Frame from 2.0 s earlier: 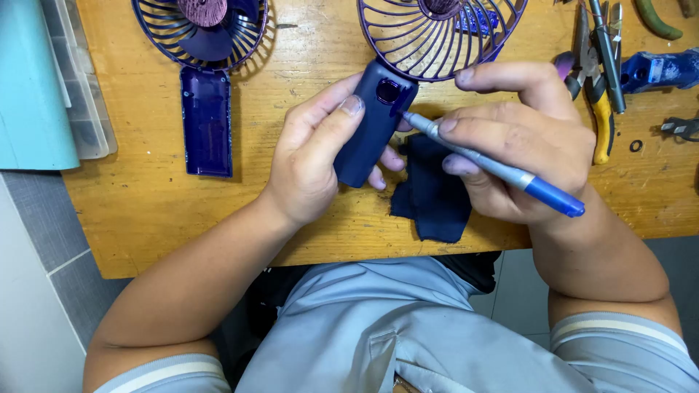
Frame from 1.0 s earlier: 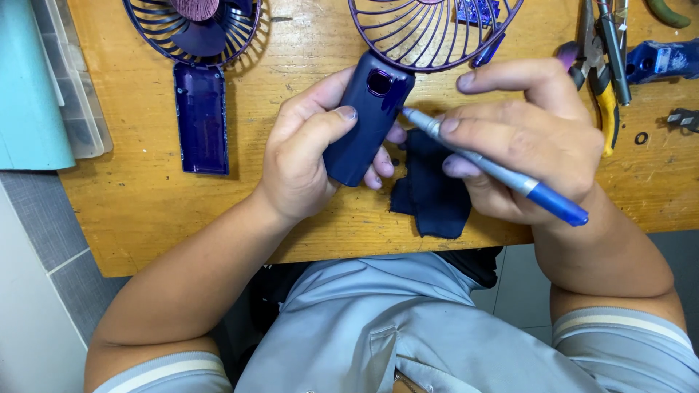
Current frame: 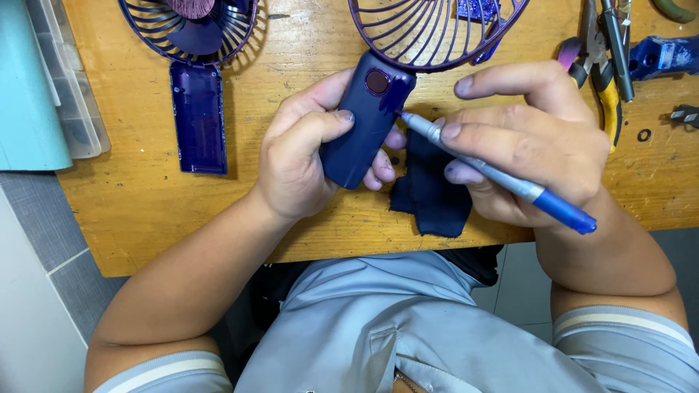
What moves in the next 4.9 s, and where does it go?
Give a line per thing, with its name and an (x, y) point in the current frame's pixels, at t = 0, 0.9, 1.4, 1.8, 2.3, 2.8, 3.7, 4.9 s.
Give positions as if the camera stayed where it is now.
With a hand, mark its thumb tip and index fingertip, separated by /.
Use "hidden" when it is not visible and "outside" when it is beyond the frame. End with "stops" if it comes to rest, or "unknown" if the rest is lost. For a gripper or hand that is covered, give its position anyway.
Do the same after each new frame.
purple fan housing with grille and dark blue handle: (395, 60) (398, 62) (408, 69) (404, 65) stops
gray marker with blue cap: (497, 170) (526, 153) (502, 155) (519, 158) (504, 170) (509, 168) (513, 163) (527, 153)
left hand: (350, 122)/(392, 82) (354, 123)/(394, 79) (365, 128)/(389, 68) (361, 125)/(392, 75) (349, 123)/(394, 83) stops
right hand: (461, 170)/(445, 137) (486, 144)/(481, 111) (461, 150)/(458, 115) (475, 152)/(467, 119) (464, 164)/(454, 136) (472, 159)/(462, 130) (473, 157)/(467, 123) (482, 145)/(482, 110)

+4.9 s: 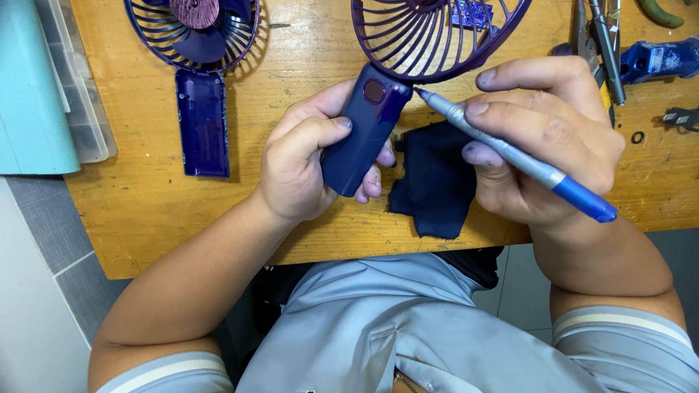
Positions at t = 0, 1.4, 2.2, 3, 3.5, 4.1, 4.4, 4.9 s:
gray marker with blue cap: (516, 154) (516, 157) (515, 164) (504, 175) (514, 163) (512, 164) (514, 160) (517, 160)
left hand: (346, 130)/(390, 92) (350, 131)/(392, 103) (352, 133)/(390, 91) (362, 143)/(386, 83) (364, 147)/(385, 83) (370, 149)/(385, 90) stops
right hand: (472, 147)/(472, 113) (474, 149)/(471, 117) (471, 155)/(469, 120) (463, 166)/(459, 137) (472, 152)/(472, 117) (469, 157)/(468, 124) (473, 149)/(472, 117) (475, 149)/(474, 115)

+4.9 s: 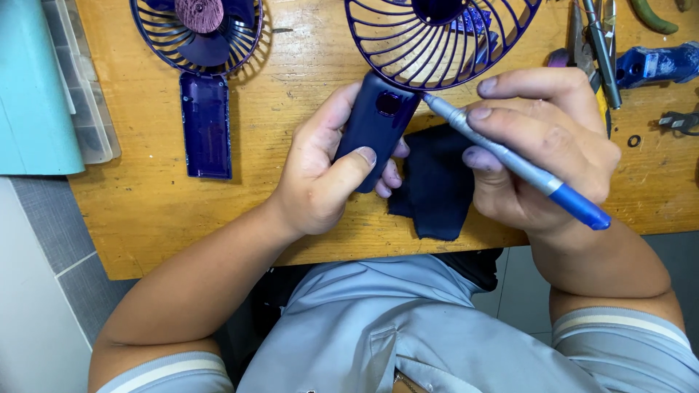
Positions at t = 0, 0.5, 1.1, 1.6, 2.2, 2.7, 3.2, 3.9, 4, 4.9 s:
purple fan housing with grille and dark blue handle: (401, 80) (403, 83) (406, 85) (406, 84) (408, 86) (408, 82) (411, 83) stops
gray marker with blue cap: (516, 160) (510, 165) (506, 168) (508, 166) (506, 167) (508, 164) (497, 170) (499, 169) (507, 163) (505, 164)
right hand: (474, 150)/(473, 117) (470, 154)/(470, 123) (466, 157)/(466, 127) (469, 156)/(469, 126) (467, 156)/(466, 126) (468, 154)/(468, 120) (459, 163)/(459, 130) (461, 161)/(459, 130) (467, 153)/(468, 120) (467, 153)/(465, 120)

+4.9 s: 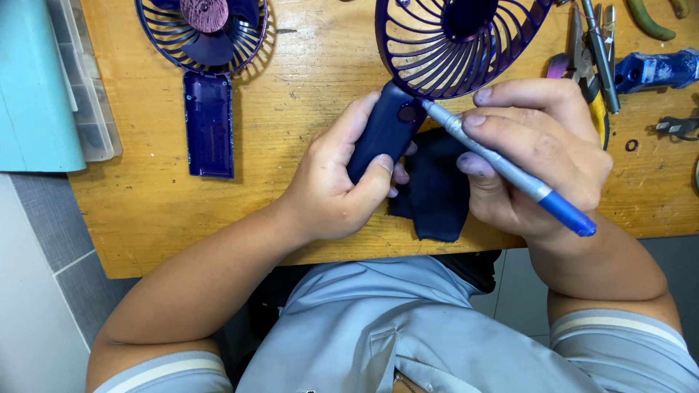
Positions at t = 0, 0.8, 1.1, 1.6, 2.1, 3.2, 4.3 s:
gray marker with blue cap: (507, 167) (500, 172) (502, 166) (495, 172) (489, 175) (496, 167) (501, 165)
right hand: (470, 155)/(468, 123) (462, 164)/(462, 131) (466, 156)/(464, 124) (459, 165)/(457, 132) (454, 168)/(454, 138) (462, 158)/(460, 126) (466, 155)/(465, 122)

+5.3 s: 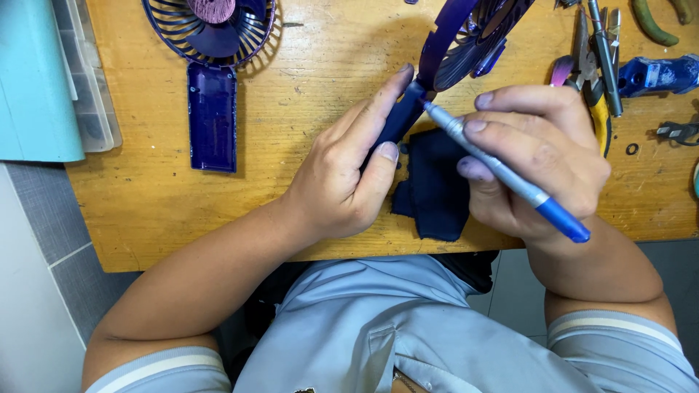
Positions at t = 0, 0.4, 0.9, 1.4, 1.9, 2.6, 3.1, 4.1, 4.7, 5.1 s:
left hand: (388, 146)/(401, 75) (390, 146)/(404, 78) (389, 145)/(404, 79) (391, 144)/(408, 77) (395, 148)/(409, 82) (395, 148)/(408, 87) stops

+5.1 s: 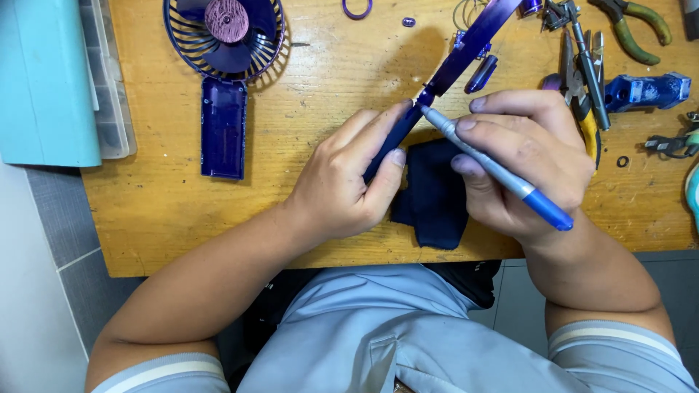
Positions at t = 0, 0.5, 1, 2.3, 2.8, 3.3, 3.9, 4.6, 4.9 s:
purple fan housing with grille and dark blue handle: (433, 90) (433, 90) (432, 81) (434, 72) (434, 72) (435, 71) (431, 70) (427, 58) (442, 73)
gray marker with blue cap: (495, 166) (486, 170) (477, 176) (477, 172) (480, 169) (486, 163) (503, 150) (542, 179) (505, 148)
left hand: (395, 153)/(404, 104) (397, 156)/(406, 105) (396, 153)/(401, 107) (399, 150)/(409, 103) (396, 147)/(411, 102) (397, 146)/(409, 105) (397, 145)/(407, 109) (393, 135)/(347, 46) (402, 140)/(368, 67)
right hand: (463, 158)/(460, 129) (454, 166)/(452, 136) (443, 173)/(441, 143) (446, 170)/(441, 141) (448, 166)/(441, 138) (454, 160)/(448, 131) (469, 144)/(468, 115) (505, 169)/(506, 138) (466, 137)/(474, 114)

